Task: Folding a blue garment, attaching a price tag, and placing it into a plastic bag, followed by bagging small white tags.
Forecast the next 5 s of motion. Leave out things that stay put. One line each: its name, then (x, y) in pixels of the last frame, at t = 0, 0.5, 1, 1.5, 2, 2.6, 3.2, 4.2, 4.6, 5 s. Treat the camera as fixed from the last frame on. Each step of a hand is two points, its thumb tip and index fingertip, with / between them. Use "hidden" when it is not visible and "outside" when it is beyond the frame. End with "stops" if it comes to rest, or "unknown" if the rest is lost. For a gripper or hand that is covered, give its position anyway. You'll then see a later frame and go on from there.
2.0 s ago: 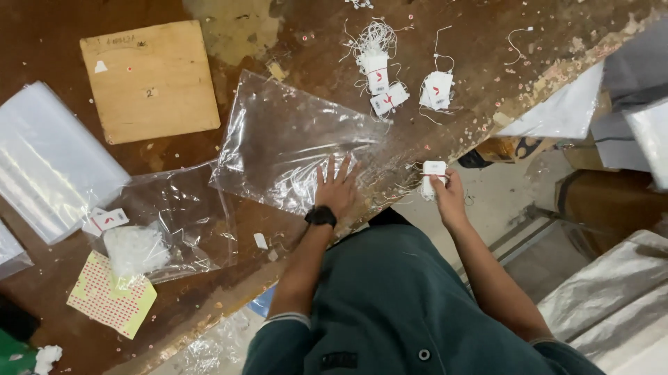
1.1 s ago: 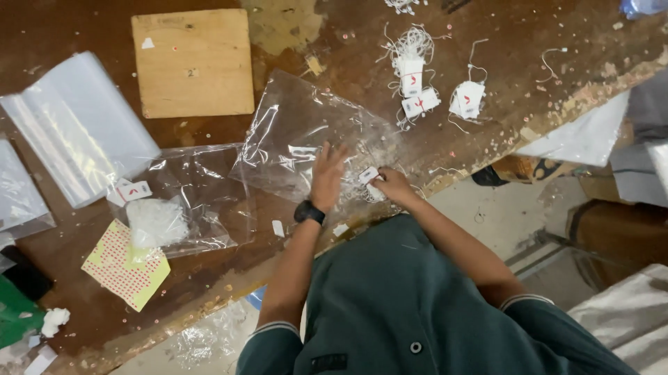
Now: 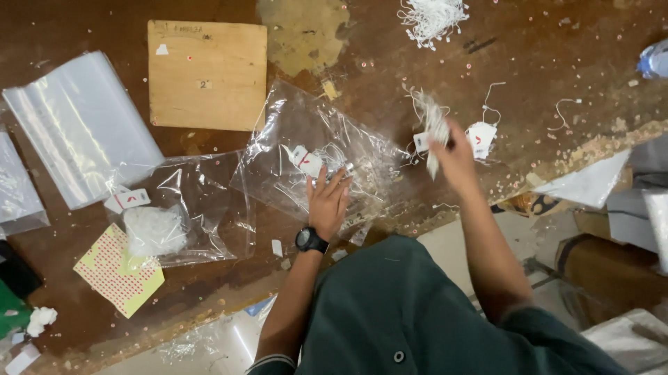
white tag bundle with long strings: (435, 133) (334, 160) (330, 144) stops
banded bundle of white tags: (422, 142) (422, 142) (422, 142) (426, 177) (291, 157) stops
clump of white string fasteners: (433, 18) (433, 18) (433, 18) (433, 18) (433, 18) outside (401, 202) (287, 113) stops
loose stack of white tags: (481, 139) (481, 139) (481, 139) (481, 139) (481, 139) (481, 139) (481, 139) (481, 139) (466, 130) (418, 150)
left hand: (346, 190)/(352, 179) (354, 206)/(360, 192) (355, 196)/(360, 184) (354, 194)/(357, 185) (352, 190)/(354, 182) (351, 189)/(352, 176) (342, 188)/(344, 179) (349, 210)/(351, 192) (363, 212)/(362, 198) (408, 208)/(411, 197)
right hand: (425, 142)/(437, 122) (319, 171)/(319, 139) (430, 172)/(428, 155) (423, 199)/(428, 178) (367, 205)/(358, 188) outside (383, 192)/(386, 195) (451, 173)/(455, 167) (477, 129)/(488, 127) (425, 152)/(432, 146)

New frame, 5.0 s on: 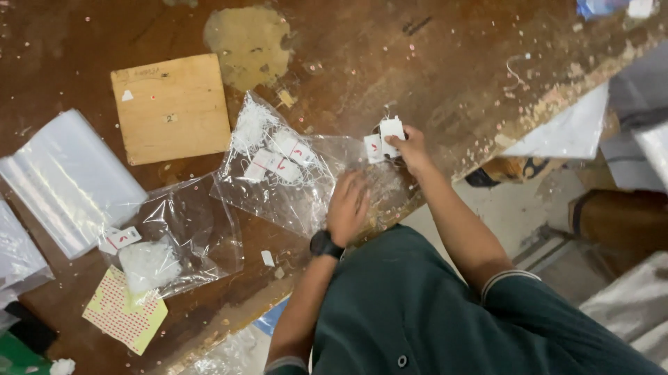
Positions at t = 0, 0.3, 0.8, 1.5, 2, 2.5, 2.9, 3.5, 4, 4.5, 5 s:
loose stack of white tags: (386, 140) (377, 153) (375, 153) (369, 183) (362, 170) (368, 181) (369, 187) (379, 199) (375, 200) (380, 185) (420, 231)
left hand: (369, 192)/(370, 180) (366, 191)/(367, 176) (357, 201)/(356, 187) (376, 172)/(383, 175) (368, 156)/(372, 149) (380, 170)/(382, 165) (380, 175)/(382, 170) (395, 197)/(391, 177) (382, 201)/(386, 194) (389, 192)/(389, 188) (424, 241)/(422, 228)
right hand: (387, 138)/(393, 132) (377, 153)/(387, 146) (370, 164)/(381, 156) (383, 202)/(389, 177) (419, 169)/(412, 167) (444, 138)/(424, 136) (406, 165)/(401, 155) (383, 218)/(389, 184) (383, 217)/(391, 182) (403, 173)/(407, 138) (431, 234)/(431, 227)

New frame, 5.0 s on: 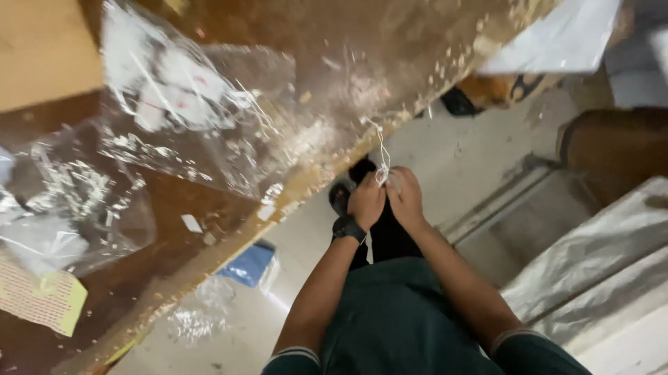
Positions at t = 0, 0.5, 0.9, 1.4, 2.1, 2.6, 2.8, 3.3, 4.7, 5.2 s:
loose stack of white tags: (382, 176) (376, 165) hidden hidden (321, 200) (305, 187) (294, 214) (263, 269) (155, 308) (185, 242)
left hand: (384, 189)/(382, 173) (376, 173)/(373, 167) (361, 159)/(358, 154) (371, 153)/(367, 148) (337, 187)/(346, 186) (311, 164)/(306, 153) (297, 189)/(286, 178) (284, 235)/(279, 226) (188, 279)/(184, 272) (219, 216)/(213, 211)
right hand: (387, 181)/(388, 172) (384, 161)/(385, 158) (368, 143)/(367, 143) (375, 148)/(373, 146) (376, 181)/(373, 165) (347, 154)/(339, 132) (335, 160)/(324, 149) (293, 229)/(275, 214) (272, 267)/(244, 264) (244, 298)/(222, 253)

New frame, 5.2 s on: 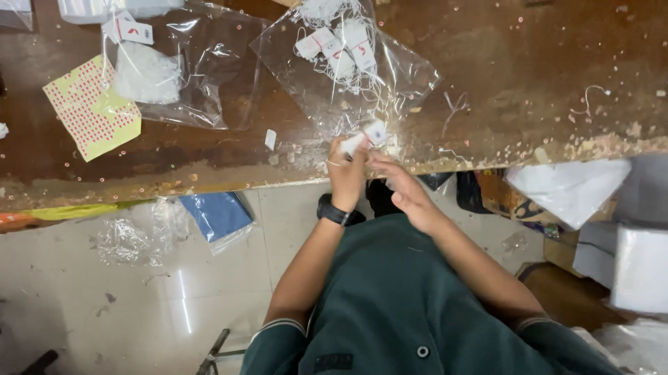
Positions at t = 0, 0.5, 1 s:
loose stack of white tags: (363, 139) (405, 114) (306, 44)
left hand: (366, 143)/(363, 137) (380, 129)/(370, 116) (342, 136)/(329, 119)
right hand: (386, 198)/(373, 164) (398, 119)/(398, 114) (388, 116)/(385, 112)

